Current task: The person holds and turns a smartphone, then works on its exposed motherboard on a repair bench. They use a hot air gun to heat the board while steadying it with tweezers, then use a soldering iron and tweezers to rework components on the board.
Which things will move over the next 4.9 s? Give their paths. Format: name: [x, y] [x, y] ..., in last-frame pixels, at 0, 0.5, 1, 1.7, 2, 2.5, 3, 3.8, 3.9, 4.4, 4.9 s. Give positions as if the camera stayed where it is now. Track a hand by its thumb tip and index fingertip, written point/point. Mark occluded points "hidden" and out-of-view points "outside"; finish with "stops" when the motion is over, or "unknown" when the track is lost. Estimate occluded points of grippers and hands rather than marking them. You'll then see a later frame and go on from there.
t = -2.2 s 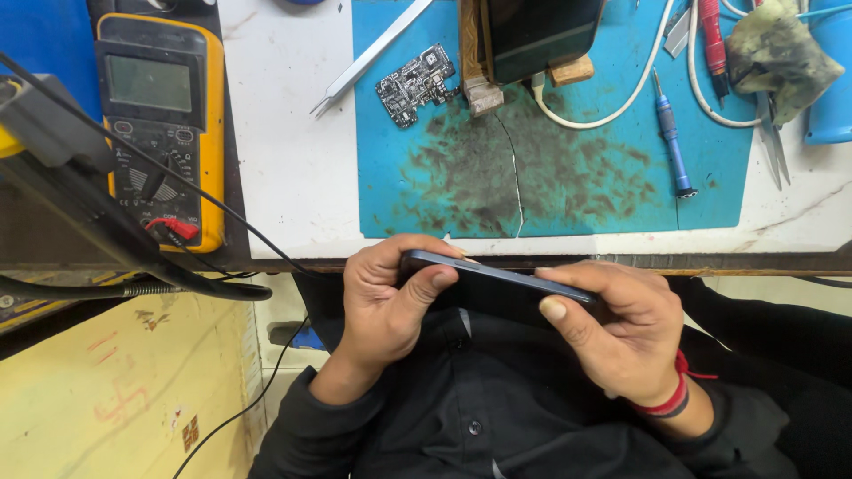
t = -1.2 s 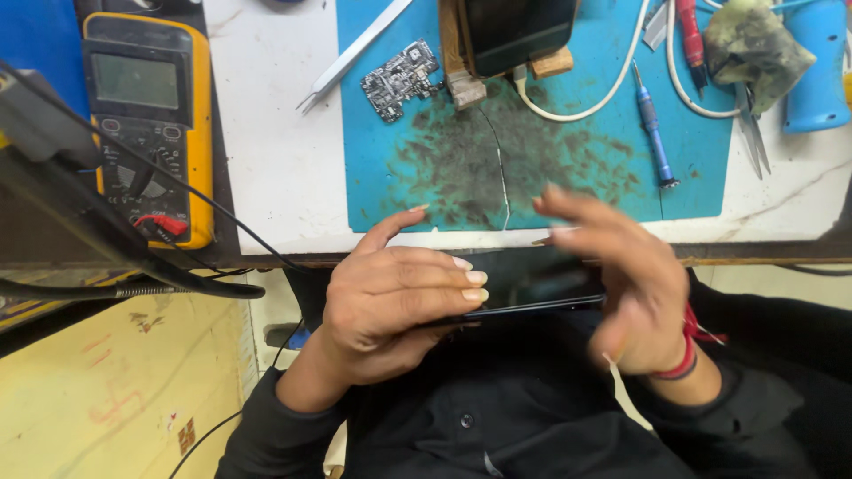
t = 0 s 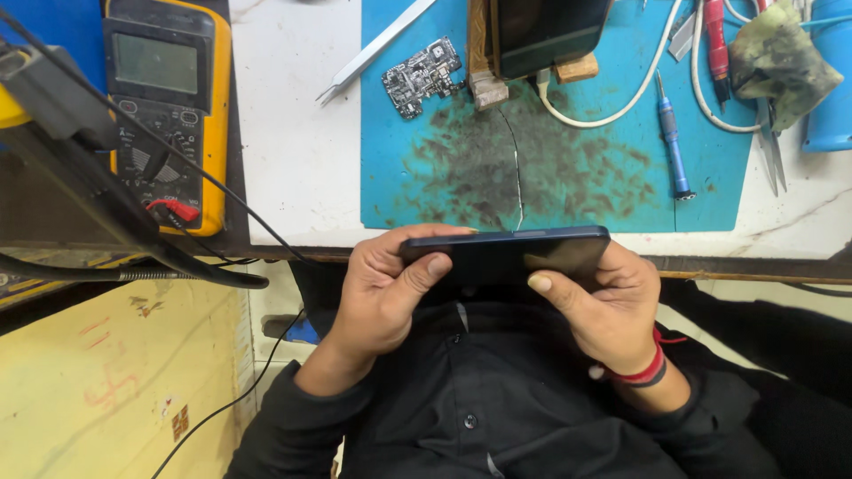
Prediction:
dark blue smartphone: [503, 257] [511, 277] [485, 265] [508, 318] [514, 306] [521, 284] [515, 270] [500, 265] [492, 268] [472, 270] [473, 261]
left hand: [443, 262]/[459, 234] [460, 287]/[469, 269] [413, 261]/[427, 244] [523, 334]/[526, 306] [500, 353]/[504, 278] [466, 299]/[472, 275] [459, 275]/[462, 251] [466, 258]/[467, 227] [462, 259]/[464, 232] [367, 256]/[508, 247] [377, 214]/[506, 218]
right hand: [537, 282]/[543, 257] [553, 281]/[563, 258] [552, 276]/[556, 252] [527, 323]/[533, 301] [542, 318]/[550, 292] [581, 280]/[584, 259] [569, 278]/[578, 249] [546, 280]/[541, 261] [533, 291]/[526, 268] [519, 286]/[496, 262] [515, 289]/[506, 243]

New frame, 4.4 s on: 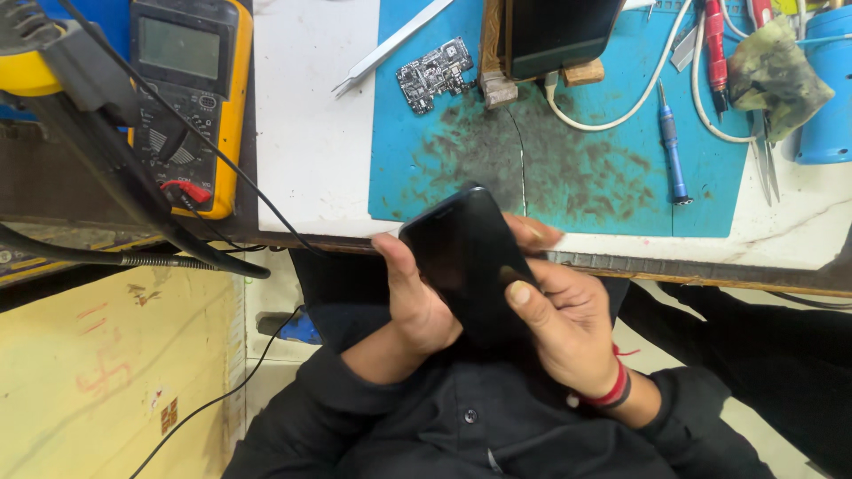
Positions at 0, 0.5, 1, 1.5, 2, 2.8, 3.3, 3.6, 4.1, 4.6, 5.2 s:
dark blue smartphone: [473, 266] [473, 259] [472, 257] [494, 264] [495, 267] [474, 260] [416, 225] [422, 172] [430, 171] [405, 166] [428, 186]
left hand: [372, 245]/[510, 243] [382, 208]/[508, 216] [384, 200]/[500, 231] [436, 277]/[521, 188] [452, 281]/[513, 190] [377, 220]/[513, 231] [312, 183]/[447, 197] [317, 126]/[454, 143] [324, 120]/[460, 135] [298, 129]/[441, 145] [335, 126]/[466, 152]
right hand: [517, 285]/[495, 262] [514, 288]/[506, 243] [511, 288]/[498, 263] [545, 279]/[508, 267] [544, 273]/[509, 267] [519, 290]/[514, 243] [620, 336]/[633, 289] [624, 442]/[621, 398] [613, 430]/[603, 392] outside [563, 196]/[573, 184]

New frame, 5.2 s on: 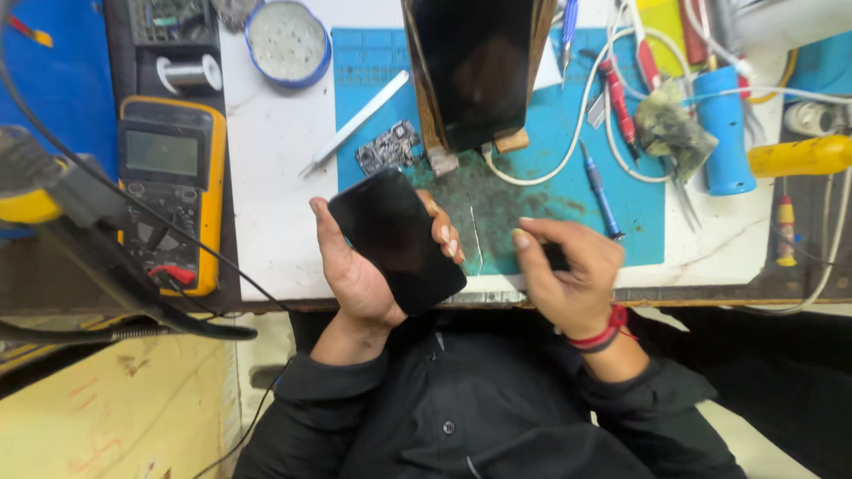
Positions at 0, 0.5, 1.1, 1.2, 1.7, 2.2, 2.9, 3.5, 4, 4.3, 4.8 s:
dark blue smartphone: [397, 241] [403, 235] [407, 250] [410, 250] [414, 252] [441, 241] hidden hidden hidden hidden hidden
wooden stand with charging phone: [473, 69] [473, 69] [473, 69] [479, 65] outside outside stops
black circuit board: [387, 148] [387, 148] [387, 148] [387, 148] [387, 148] [387, 148] [397, 148] [469, 207] stops
soldering iron: hidden outside outside outside outside outside outside outside outside [241, 187] [627, 176]
left hand: [308, 197]/[427, 208] [321, 189]/[428, 198] [332, 199]/[436, 218] [336, 200]/[438, 218] [339, 201]/[441, 222] [430, 209]/[468, 187] [404, 180]/[388, 141] [451, 230]/[467, 203] [111, 6]/outside [275, 163]/[269, 139] outside/[598, 429]
right hand: [523, 235]/[530, 224] [501, 230]/[508, 222] [527, 173]/[571, 115] [551, 93]/[552, 43] outside [502, 276]/[496, 245] [851, 358]/outside [609, 227]/[622, 211] [509, 267]/[513, 248] [502, 272]/[510, 249] [611, 174]/[606, 159]

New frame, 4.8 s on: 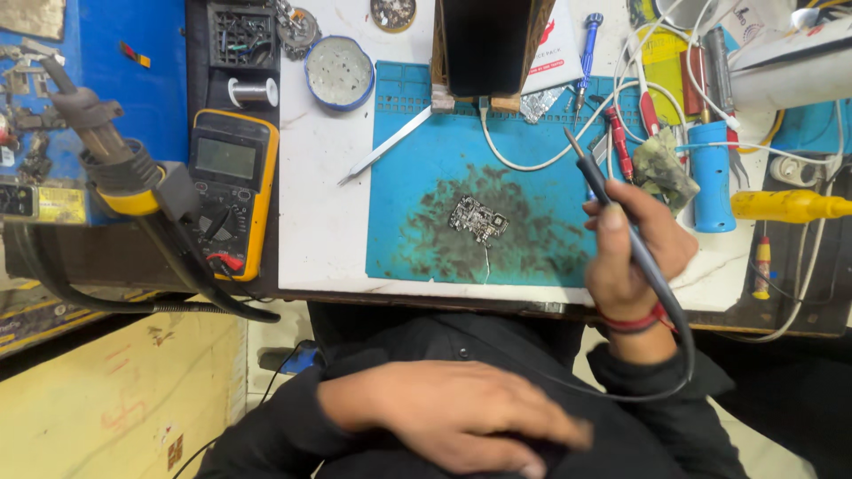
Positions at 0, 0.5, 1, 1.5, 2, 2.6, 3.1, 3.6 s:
black circuit board: [478, 220] [479, 224] [461, 224] stops
soldering iron: [615, 213] [608, 251] [551, 256] [544, 250] [542, 247] stops
left hand: [534, 470]/[573, 421] [491, 245]/[471, 184] [473, 253]/[461, 186] [475, 255]/[466, 189] stops
right hand: [608, 204]/[606, 189] [594, 252]/[593, 228] [507, 237]/[518, 229] stops

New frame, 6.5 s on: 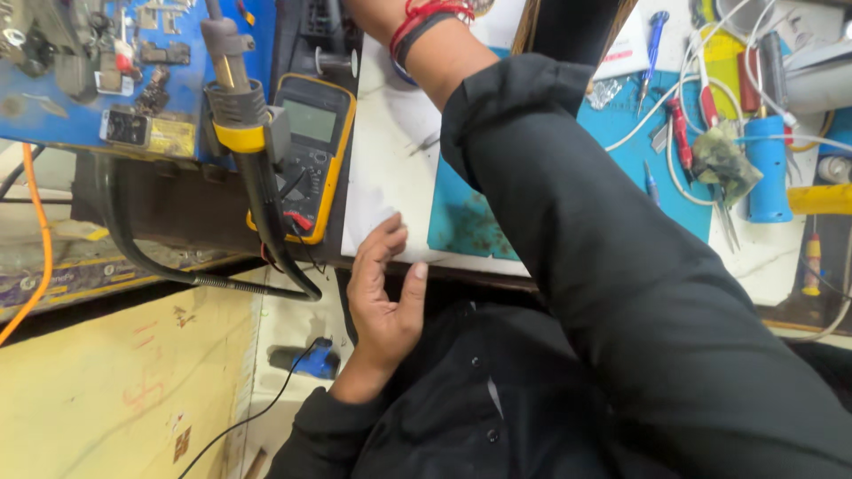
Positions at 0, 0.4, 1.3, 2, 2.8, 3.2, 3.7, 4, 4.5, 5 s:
black circuit board: hidden [519, 183] [519, 183] [551, 170] [589, 155] stops
silver tweezers: [426, 144] [426, 144] [542, 144] [594, 209] [533, 221] [451, 230] [402, 260] [538, 230] [593, 248] [572, 280]
black and yellow hot air gun: [241, 137] [241, 137] [227, 126] [180, 345] [356, 295] [578, 220] [524, 220] [437, 225] [529, 165] [521, 175]
blue circuit board with white label: hidden hidden hidden hidden [525, 187] [531, 155] [531, 155] [522, 188] [526, 200] [526, 200]
left hand: [418, 264]/[402, 232] [404, 276]/[391, 238] [271, 223]/[241, 219] [196, 350]/[178, 299] [351, 364]/[313, 316] [437, 329]/[407, 299] [339, 355]/[306, 271] [224, 327]/[268, 247] [549, 71]/[538, 115] [557, 92]/[566, 107]

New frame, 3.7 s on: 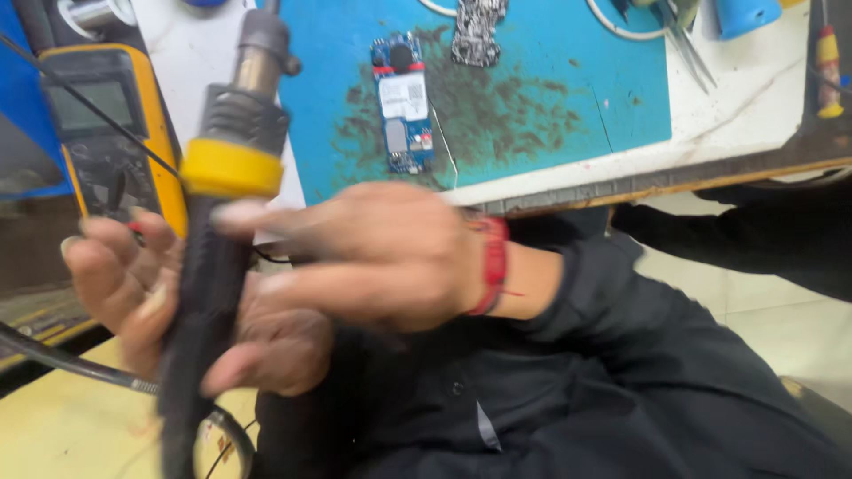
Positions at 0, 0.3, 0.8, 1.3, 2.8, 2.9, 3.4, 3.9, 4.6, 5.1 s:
silver tweezers: [300, 237] [473, 144] [531, 142] [518, 183] [510, 203] stops
black and yellow hot air gun: [232, 170] [216, 211] [379, 79] [368, 105] [378, 98] [379, 98] [369, 97] stops
blue circuit board with white label: [403, 102] [406, 102] [390, 120] stops
left hand: [200, 385]/[131, 300] outside/[60, 289] outside outside outside outside outside outside/[351, 13] outside/[354, 15] outside/[350, 29]
right hand: [331, 264]/[297, 248] [432, 172]/[436, 115] [502, 153]/[531, 77] [489, 180]/[498, 142] [474, 193]/[471, 172] [474, 194]/[472, 173] [471, 195]/[469, 174] [473, 196]/[468, 177] [472, 194]/[468, 171] [475, 196]/[472, 171]

